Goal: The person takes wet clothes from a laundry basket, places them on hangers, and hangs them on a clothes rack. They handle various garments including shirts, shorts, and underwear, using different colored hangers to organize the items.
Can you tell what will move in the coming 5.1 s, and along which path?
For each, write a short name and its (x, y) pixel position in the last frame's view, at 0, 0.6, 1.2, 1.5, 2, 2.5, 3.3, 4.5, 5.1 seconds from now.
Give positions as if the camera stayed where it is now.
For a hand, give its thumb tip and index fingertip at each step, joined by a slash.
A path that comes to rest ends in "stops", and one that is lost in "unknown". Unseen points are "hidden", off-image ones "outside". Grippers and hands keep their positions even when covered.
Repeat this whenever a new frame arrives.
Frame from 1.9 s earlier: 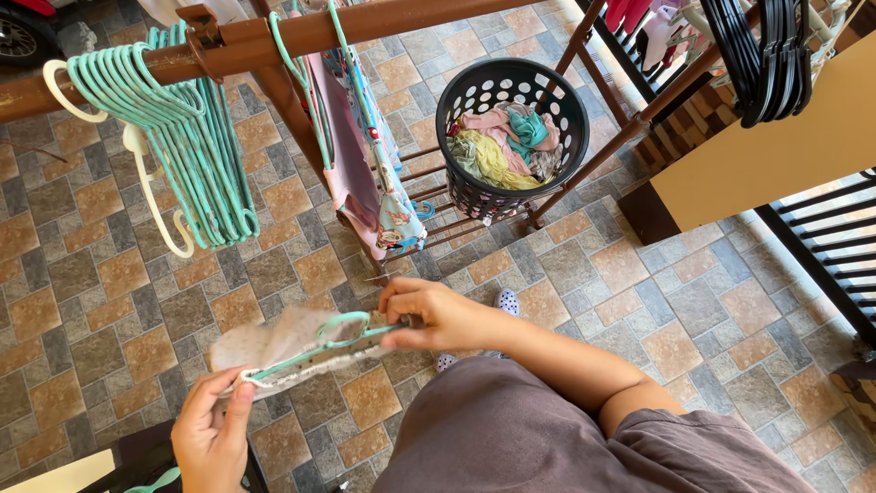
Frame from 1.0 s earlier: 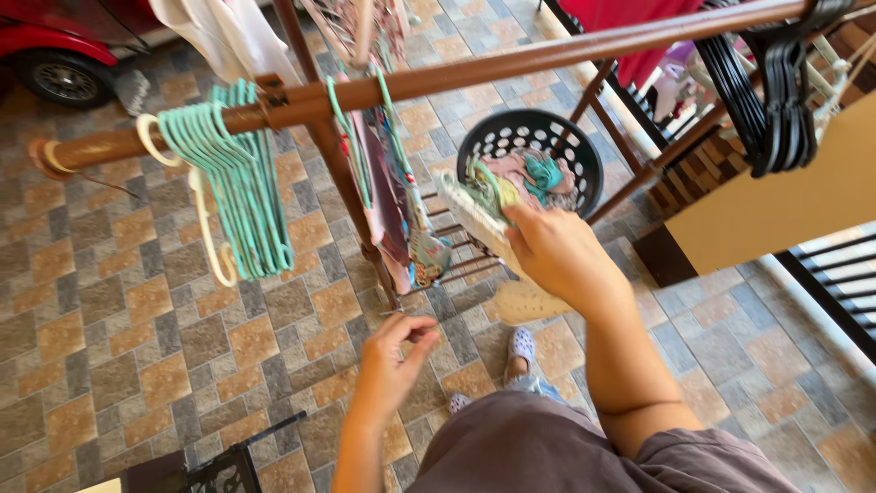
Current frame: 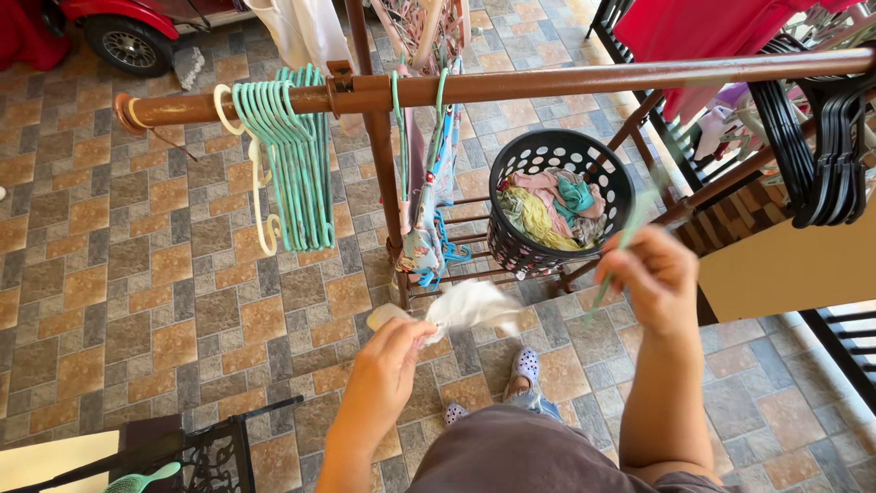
cream dotted garment: (458, 310) (433, 357) (444, 338) (434, 338) (419, 338) (403, 337) (246, 403) (279, 274) (248, 264)
mint green hanger: (623, 246) (483, 145) (498, 123) stops
small blue hanger: hidden hidden hidden hidden hidden (477, 312) (408, 329) (119, 214) (102, 93)
left hand: (418, 344)/(428, 331) (413, 347)/(418, 337) (443, 313)/(438, 308) (429, 325)/(425, 308) (425, 319)/(427, 308) (386, 338)/(378, 313) (124, 407)/(93, 374) (73, 176)/(58, 150) (88, 69)/(43, 31)
right hand: (612, 252)/(611, 247) (483, 125)/(479, 134) (459, 263)/(460, 270) (440, 261)/(450, 270) (433, 265)/(436, 263) (471, 320)/(477, 326) (413, 336)/(418, 338) (185, 260)/(180, 216) (155, 175)/(166, 115)

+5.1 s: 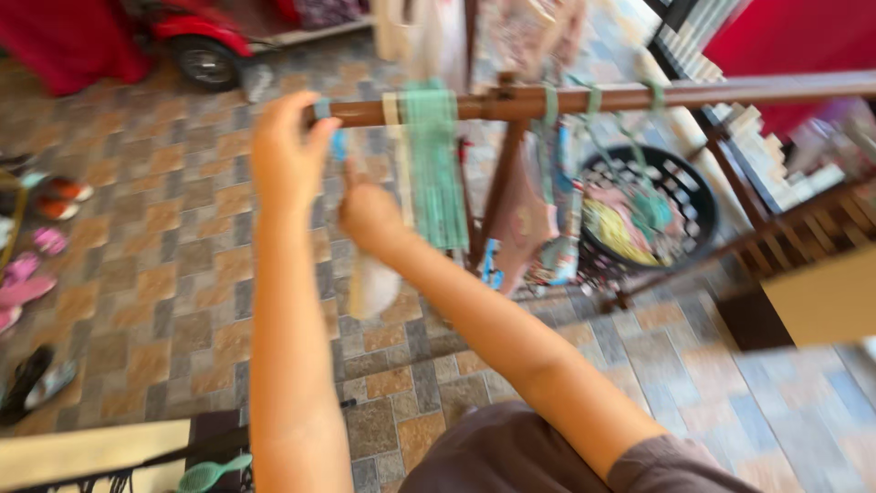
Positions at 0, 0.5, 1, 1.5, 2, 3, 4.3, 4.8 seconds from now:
cream dotted garment: (372, 281) (405, 255) stops
small blue hanger: (335, 141) (444, 101) hidden hidden hidden hidden hidden hidden
turquoise T-shirt: (652, 208) (652, 208) (659, 235) (689, 157) (709, 154) (732, 235) outside outside
left hand: (334, 124)/(311, 97) (651, 277)/(663, 253) (695, 272)/(690, 264) (677, 242)/(661, 229) (714, 158)/(695, 146) (751, 206)/(727, 190) outside outside
right hand: (340, 204)/(353, 155) (661, 294)/(677, 278) (668, 237)/(661, 229) (752, 144)/(717, 152) (846, 125)/(822, 105) (790, 223)/(779, 201) outside outside

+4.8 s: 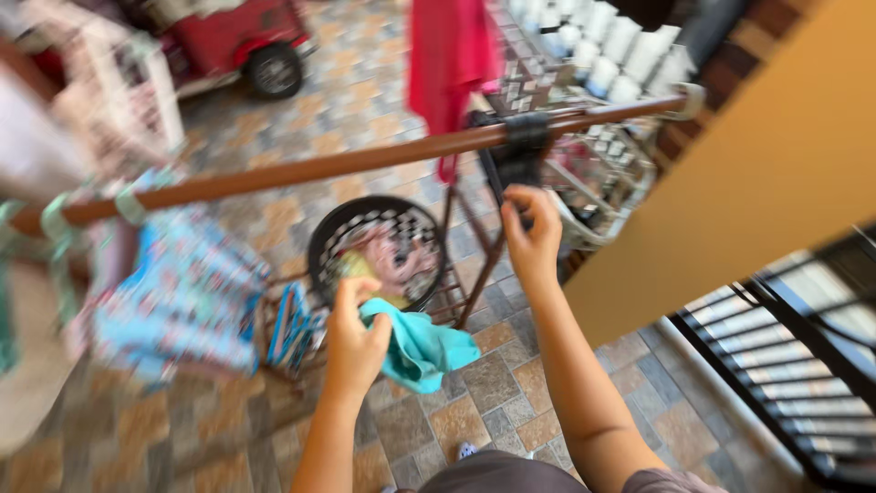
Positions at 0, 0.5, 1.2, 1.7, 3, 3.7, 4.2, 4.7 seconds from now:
turquoise T-shirt: (418, 345) outside outside outside outside outside outside outside
left hand: (380, 311)/(372, 285) outside outside outside outside unknown
right hand: (502, 207)/(507, 195) outside outside outside outside outside outside outside

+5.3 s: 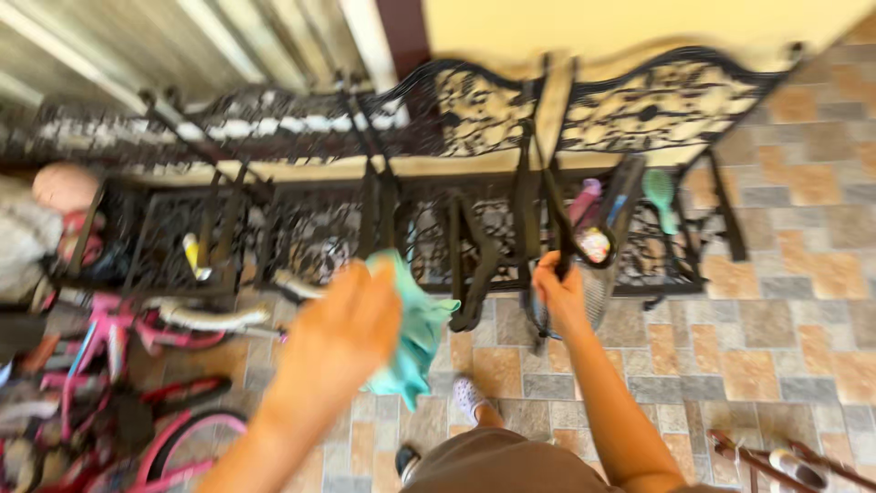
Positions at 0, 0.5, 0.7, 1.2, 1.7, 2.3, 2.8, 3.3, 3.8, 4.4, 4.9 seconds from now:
turquoise T-shirt: (408, 336) (563, 277) (760, 409) outside outside outside outside outside outside hidden hidden
black plastic hanger: (561, 240) (675, 470) outside outside outside outside hidden outside hidden hidden hidden
left hand: (373, 324)/(379, 314) (605, 315)/(639, 289) outside outside outside outside outside outside unknown
right hand: (538, 267)/(541, 263) outside outside outside outside outside unknown

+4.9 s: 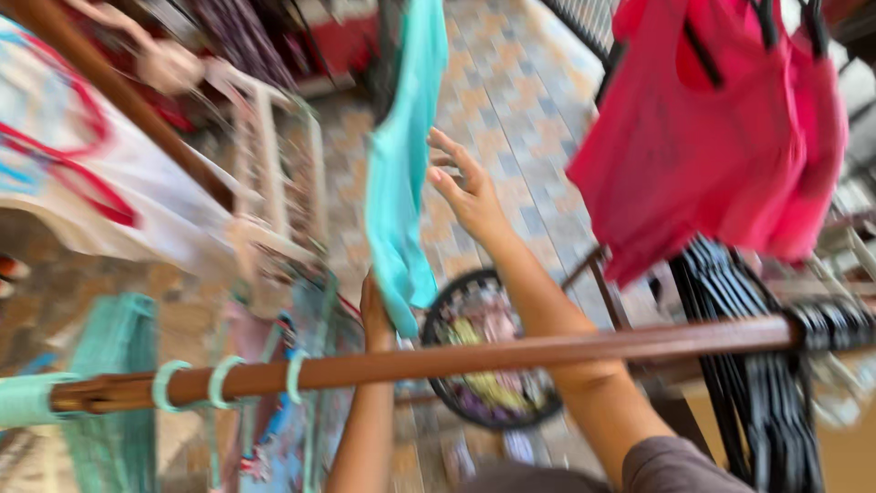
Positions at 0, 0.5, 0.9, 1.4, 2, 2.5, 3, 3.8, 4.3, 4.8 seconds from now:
light pink garment: (495, 326) (516, 346) (505, 341) (465, 341) (495, 376) (476, 353) (508, 289) (532, 306) (525, 300) (519, 295)
pale yellow garment: (479, 359) (479, 359) (479, 359) (479, 359) (479, 359) (479, 359) (479, 359) (485, 348) (486, 308) (433, 329)
left hand: (398, 298)/(392, 277) (513, 386)/(508, 381) (555, 382)/(552, 382) (484, 353)/(477, 346) (491, 417)/(503, 399) (447, 407)/(447, 386) (473, 312)/(457, 292) (481, 335)/(477, 335) (449, 336)/(439, 318) (431, 346)/(424, 304)
right hand: (429, 173)/(433, 134) (555, 344)/(554, 340) (560, 357)/(554, 361) (496, 394)/(491, 374) (496, 399)/(489, 373) (483, 369)/(486, 347) (539, 331)/(537, 317) (527, 357)/(532, 323) (540, 289)/(531, 283) (454, 380)/(453, 347)

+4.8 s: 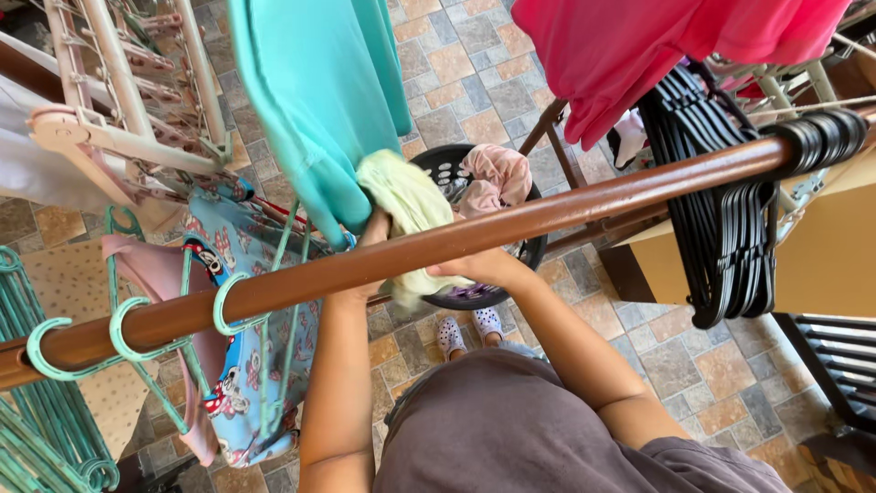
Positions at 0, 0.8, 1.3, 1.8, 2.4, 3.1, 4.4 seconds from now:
pale yellow garment: (413, 219) (462, 285) (560, 352) (658, 457) outside outside outside
left hand: (417, 232)/(401, 188) (416, 288)/(428, 261) (457, 335)/(449, 303) (566, 411)/(551, 366) (705, 474)/(704, 464) (611, 461)/(599, 473) outside
right hand: (444, 266)/(438, 233) (456, 281)/(441, 278) (660, 325)/(632, 319) (746, 382)/(653, 378) (726, 457)/(677, 385) outside/(622, 477) outside

